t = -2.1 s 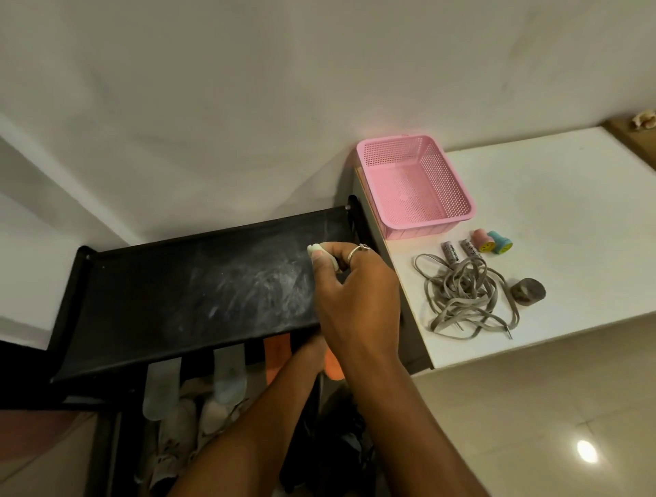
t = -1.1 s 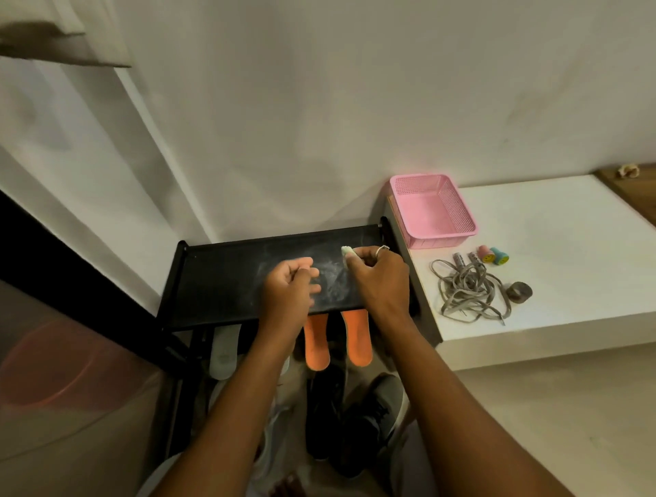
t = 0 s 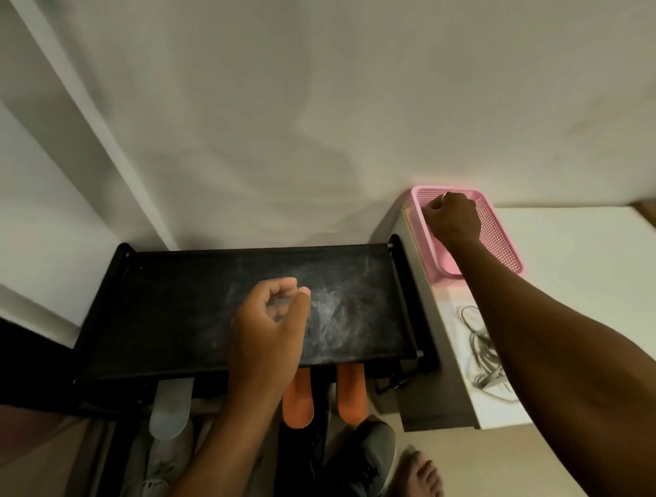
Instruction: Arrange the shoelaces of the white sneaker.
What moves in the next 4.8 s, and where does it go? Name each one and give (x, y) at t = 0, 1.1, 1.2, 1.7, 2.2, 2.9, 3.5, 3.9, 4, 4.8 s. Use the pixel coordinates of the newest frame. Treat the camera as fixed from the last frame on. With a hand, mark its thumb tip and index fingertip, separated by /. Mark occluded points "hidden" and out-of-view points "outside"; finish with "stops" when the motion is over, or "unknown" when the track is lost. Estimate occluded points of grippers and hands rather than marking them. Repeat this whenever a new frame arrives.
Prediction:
white sneaker: (159, 471) (159, 471) (159, 471) (159, 484) outside outside (228, 350) (250, 347) stops
left hand: (303, 289)/(298, 282) (102, 483)/(109, 495) outside outside/(139, 494) outside outside (195, 341)/(189, 347) (226, 321)/(215, 339) (215, 308)/(206, 313) (207, 304)/(216, 303)
right hand: (428, 210)/(424, 222) (108, 479)/(109, 487) (123, 496)/outside outside/(175, 482) outside/(151, 486) outside (242, 326)/(265, 355) (260, 301)/(288, 326) (269, 289)/(283, 310) (249, 289)/(264, 317)

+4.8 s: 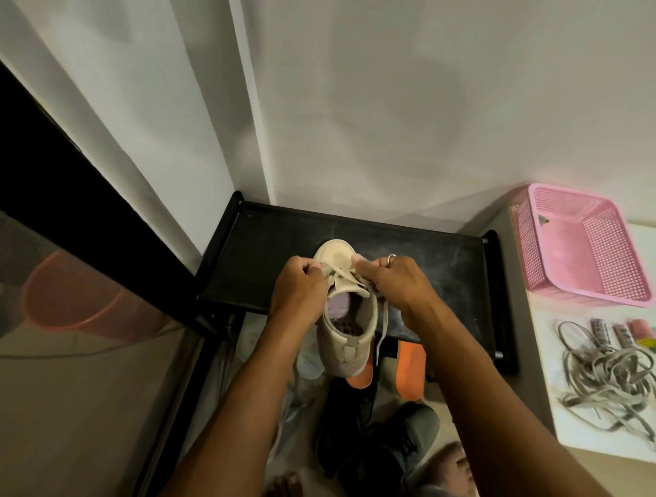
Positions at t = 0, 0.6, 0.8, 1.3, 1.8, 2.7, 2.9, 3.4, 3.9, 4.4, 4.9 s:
left hand: (314, 261)/(319, 262) (333, 271)/(334, 282) (331, 266)/(330, 277) (320, 262)/(332, 267) (333, 270)/(338, 264) (313, 260)/(316, 257) (321, 238)/(313, 250) (309, 277)/(310, 272) (317, 278)/(331, 280) (322, 278)/(332, 263) (351, 272)/(335, 249)
right hand: (352, 256)/(361, 284) (352, 270)/(350, 278) (352, 268)/(350, 275) (369, 269)/(352, 274) (347, 271)/(346, 278) (371, 264)/(362, 274) (350, 254)/(361, 274) (378, 280)/(380, 270) (368, 280)/(362, 283) (344, 281)/(351, 269) (355, 249)/(364, 246)

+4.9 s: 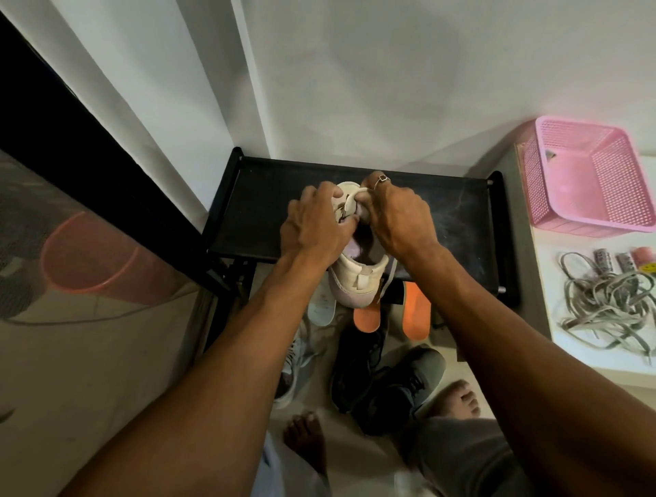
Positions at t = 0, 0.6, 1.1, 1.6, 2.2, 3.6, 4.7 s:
left hand: (355, 215)/(337, 193) (342, 202)/(329, 190) (338, 194)/(320, 211) (324, 216)/(301, 218) (347, 212)/(339, 224) (353, 219)/(348, 218) (318, 209)/(310, 231)
right hand: (358, 190)/(366, 188) (364, 204)/(368, 201) (359, 199)/(367, 198) (360, 227)/(384, 233) (358, 211)/(359, 225) (355, 215)/(358, 220) (387, 211)/(389, 225)

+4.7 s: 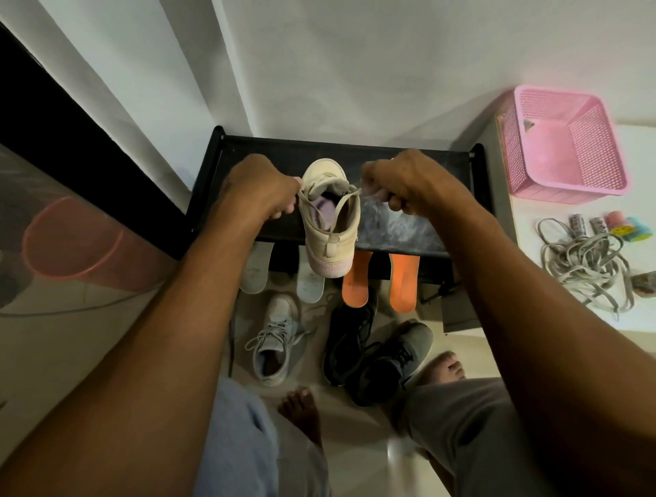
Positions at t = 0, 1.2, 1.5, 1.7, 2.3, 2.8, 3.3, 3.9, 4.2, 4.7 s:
white sneaker: (329, 217) (325, 218) (324, 217) (312, 210) (228, 180) (233, 178) (226, 181) stops
white sneaker: (275, 338) (275, 338) (275, 338) (275, 338) (275, 338) (275, 338) (275, 338) (271, 336) (276, 333) (275, 354)
left hand: (300, 182)/(293, 204) (324, 200)/(301, 212) (319, 206)/(302, 212) (307, 202)/(291, 200) (193, 181)/(201, 179) (202, 182)/(196, 165) (248, 258)/(239, 263) (256, 346)/(264, 336) (265, 349)/(263, 342) (263, 348)/(256, 354)
right hand: (368, 181)/(370, 195) (342, 202)/(359, 209) (335, 209)/(345, 211) (323, 204)/(334, 207) (214, 188)/(235, 180) (226, 187)/(247, 177) (247, 235)/(258, 254) (276, 354)/(284, 340) (273, 352)/(289, 347) (286, 345)/(294, 352)

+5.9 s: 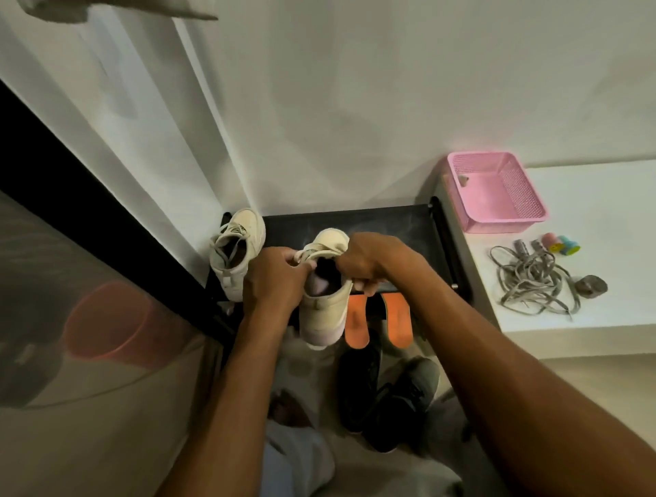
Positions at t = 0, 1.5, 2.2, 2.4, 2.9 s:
white sneaker: (325, 289) (330, 273) stops
left hand: (314, 260)/(310, 267) (317, 242)/(320, 242) (316, 241)/(322, 244) (319, 241)/(324, 246) (314, 242)/(314, 251)
right hand: (343, 266)/(351, 280) (334, 245)/(336, 249) (340, 241)/(340, 251) (335, 242)/(337, 250) (347, 241)/(342, 253)

